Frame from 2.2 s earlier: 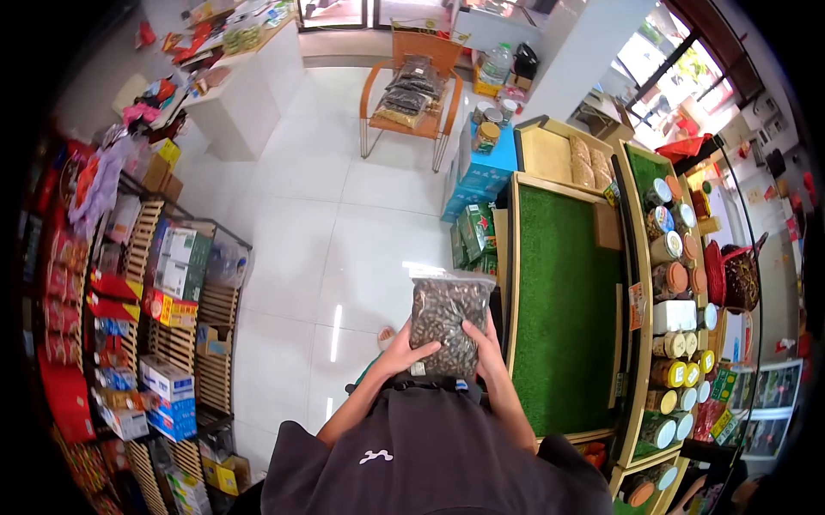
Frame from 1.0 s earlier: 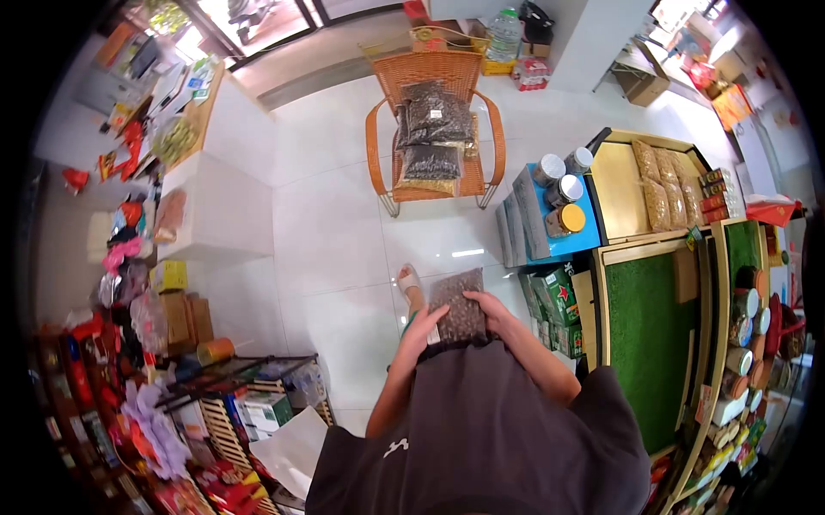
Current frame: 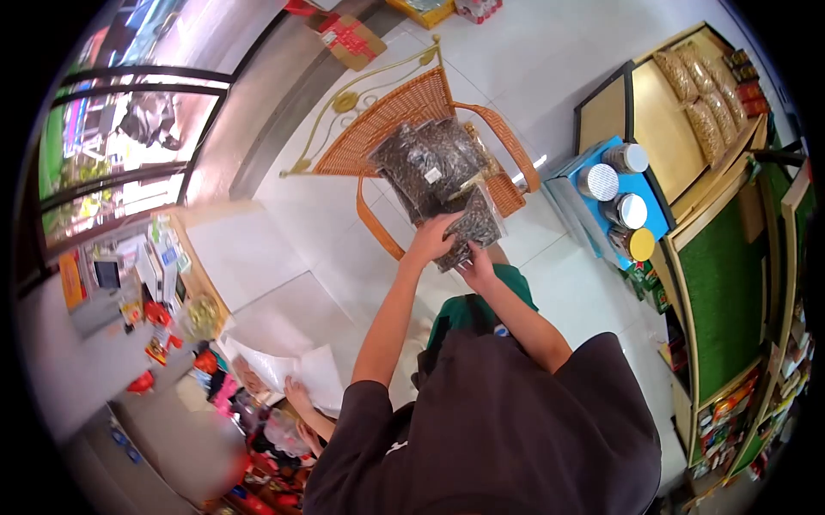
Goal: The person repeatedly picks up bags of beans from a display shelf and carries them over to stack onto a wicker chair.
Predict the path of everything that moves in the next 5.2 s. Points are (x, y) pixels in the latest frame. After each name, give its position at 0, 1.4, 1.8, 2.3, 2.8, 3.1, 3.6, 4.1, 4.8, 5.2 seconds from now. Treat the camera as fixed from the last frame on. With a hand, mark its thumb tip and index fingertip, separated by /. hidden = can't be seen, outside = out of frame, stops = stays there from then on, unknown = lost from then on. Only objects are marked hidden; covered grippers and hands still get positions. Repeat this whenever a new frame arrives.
clear zip bag of mottled beans: (469, 228) (457, 211) (466, 215) (466, 215) (466, 215) (466, 215) hidden hidden hidden hidden
clear zip bag of mottled beans: (432, 162) (416, 165) (410, 165) (434, 227) (520, 306) (562, 377) (578, 450) (645, 463) (662, 478) (659, 488)
left hand: (453, 235)/(459, 210) (414, 174)/(404, 179) (399, 173)/(401, 170) (408, 244)/(420, 244) (495, 316)/(507, 294) (548, 383)/(556, 365) (575, 450)/(581, 439) (653, 456)/(649, 450) (662, 479)/(665, 471) (661, 488)/(661, 483)
right hand: (469, 240)/(463, 240) (471, 212)/(491, 209) (414, 175)/(432, 167) (417, 254)/(438, 242) (529, 324)/(522, 304) (566, 396)/(564, 379) (572, 463)/(574, 452) (640, 475)/(640, 466) (655, 487)/(656, 480) (653, 494)/(653, 487)

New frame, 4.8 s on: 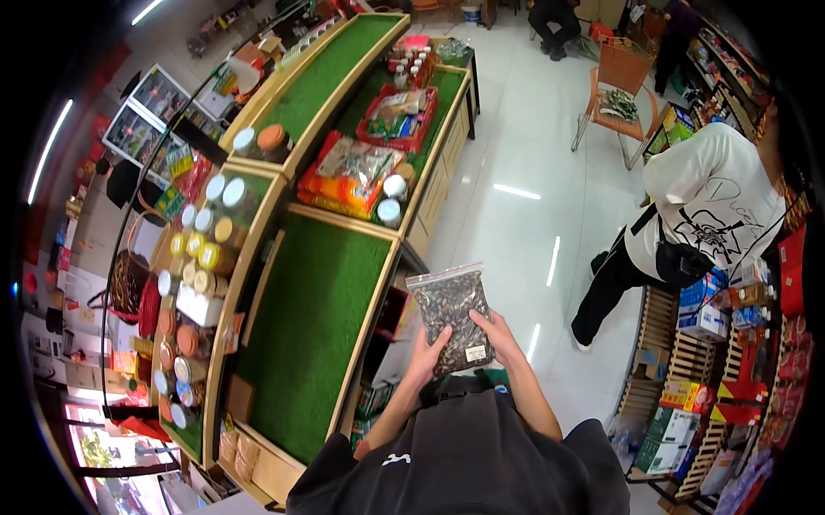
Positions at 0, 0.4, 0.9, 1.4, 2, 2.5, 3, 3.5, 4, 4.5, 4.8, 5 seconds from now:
clear zip bag of mottled beans: (452, 319) (486, 238) (489, 121) (489, 85) (455, 53) (414, 29) (375, 19) (381, 13) (376, 19) (376, 19) hidden hidden
left hand: (449, 327)/(444, 316) (480, 245)/(479, 241) (485, 130)/(485, 133) (485, 86)/(483, 91) (457, 61)/(453, 65) (419, 36)/(411, 40) (378, 21)/(366, 29) (394, 21)/(385, 23) (476, 105)/(474, 118) (548, 171)/(549, 176) (559, 178)/(558, 178) (551, 212)/(550, 213)
right hand: (474, 311)/(470, 308) (505, 233)/(501, 235) (505, 126)/(506, 129) (500, 85)/(497, 92) (463, 51)/(462, 54) (420, 25)/(418, 28) (380, 14)/(378, 10) (397, 17)/(389, 14) (452, 76)/(450, 81) (459, 146)/(458, 148) (458, 153)/(457, 153) (449, 190)/(449, 189)

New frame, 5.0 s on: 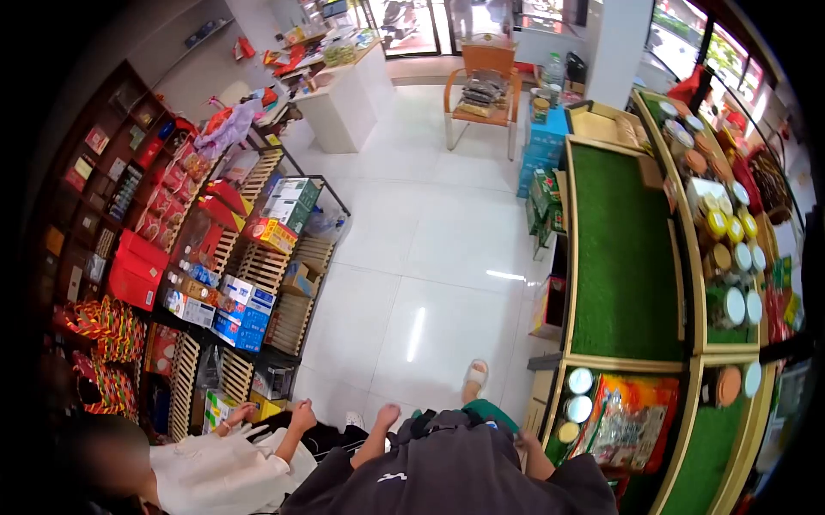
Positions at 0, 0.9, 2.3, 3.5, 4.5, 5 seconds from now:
clear zip bag of mottled beans: (477, 98) (477, 98) (477, 98) (483, 100) (455, 84) (447, 102)
left hand: (398, 407)/(398, 409) (401, 270)/(401, 276) (408, 118)/(408, 123) (476, 87)/(478, 87) (458, 73)/(458, 82) (443, 80)/(451, 88)
right hand: (514, 431)/(514, 436) (548, 316)/(551, 323) (479, 110)/(480, 116) (478, 84)/(479, 90) (448, 66)/(450, 72) (435, 93)/(441, 97)

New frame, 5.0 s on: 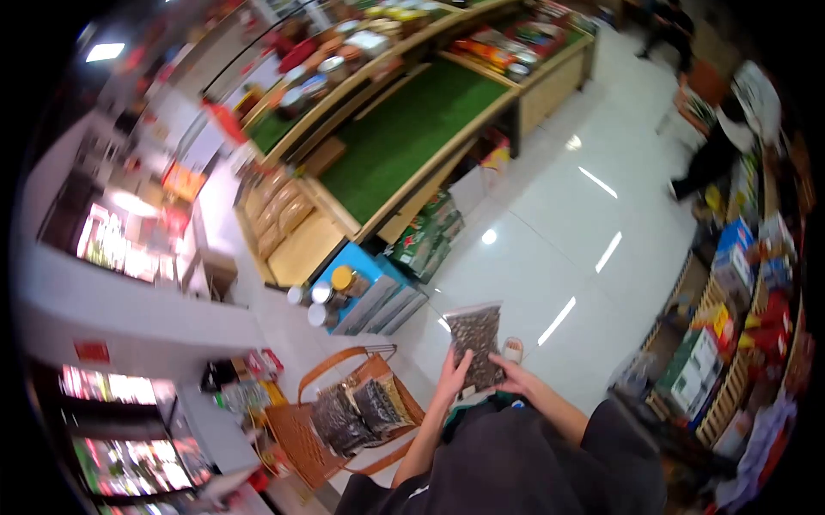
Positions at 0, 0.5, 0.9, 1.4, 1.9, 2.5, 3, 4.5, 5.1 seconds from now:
clear zip bag of mottled beans: (476, 345) (595, 309) (596, 203) (588, 123) (581, 69) (569, 40) (579, 25) outside outside
left hand: (469, 352)/(463, 338) (585, 311)/(584, 293) (580, 204)/(574, 202) (579, 129)/(569, 128) (578, 70)/(570, 73) (563, 38)/(561, 44) (576, 22)/(573, 25) outside outside
right hand: (490, 356)/(478, 358) (588, 333)/(585, 325) (600, 222)/(598, 222) (595, 135)/(598, 130) (593, 76)/(589, 75) (583, 41)/(581, 45) (595, 29)/(593, 33) outside (582, 2)/(580, 2)

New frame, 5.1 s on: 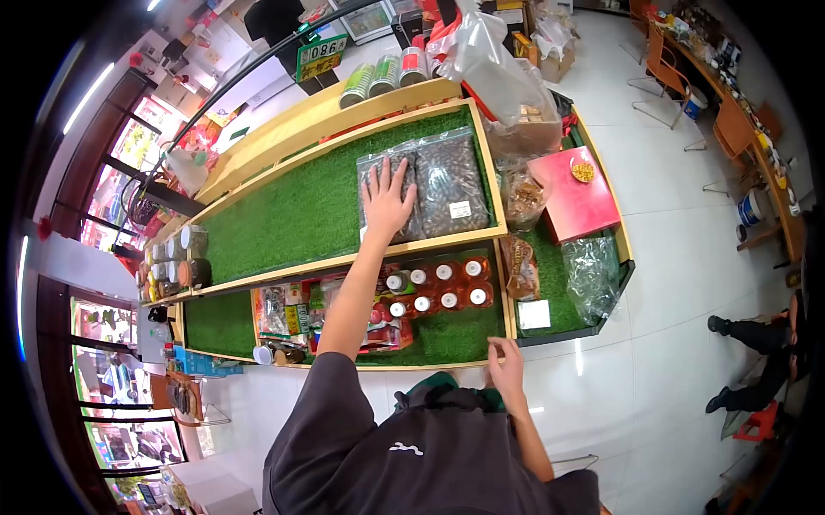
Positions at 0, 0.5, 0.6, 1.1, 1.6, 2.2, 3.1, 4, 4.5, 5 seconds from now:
left hand: (414, 188)/(405, 162) (389, 277)/(377, 244) (350, 338)/(337, 313) (395, 492)/(401, 494) (334, 479)/(342, 477) (326, 472)/(337, 472) (206, 445)/(209, 446) (209, 461)/(214, 462) (179, 426)/(181, 426) (174, 415)/(176, 415)
right hand: (490, 348)/(490, 341) (447, 348)/(446, 340) (411, 364)/(410, 357) (339, 395)/(337, 389) (314, 389)/(317, 387) (256, 390)/(263, 388) (220, 394)/(225, 391) (186, 402)/(189, 401) stops

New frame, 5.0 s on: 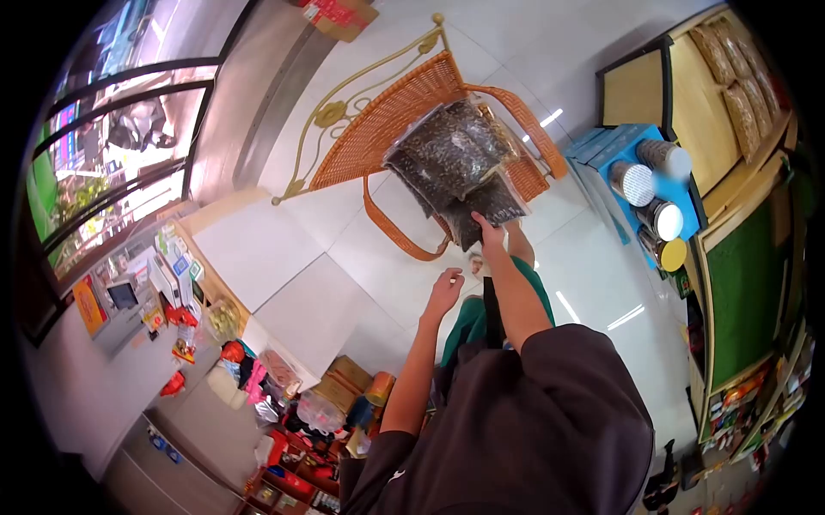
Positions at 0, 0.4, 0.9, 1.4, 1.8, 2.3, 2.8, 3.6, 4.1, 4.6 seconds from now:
clear zip bag of black beans: (482, 210) (499, 239) (522, 374) (542, 419) (561, 456) (592, 463) (627, 472) (655, 480) (675, 475) (711, 465)
left hand: (461, 277)/(459, 270) (460, 256)/(448, 254) (518, 385)/(527, 360) (547, 436)/(551, 415) (563, 468)/(571, 453) (593, 469)/(603, 457) (630, 483)/(634, 473) (656, 487)/(659, 480) (678, 479)/(680, 473) (707, 473)/(715, 463)
right hand: (473, 214)/(485, 213) (504, 255)/(509, 242) (510, 402)/(535, 385) (539, 435)/(547, 419) (555, 471)/(562, 460) (588, 478)/(591, 469) (623, 480)/(624, 472) (649, 489)/(649, 484) (672, 482)/(673, 479) (705, 473)/(708, 469)

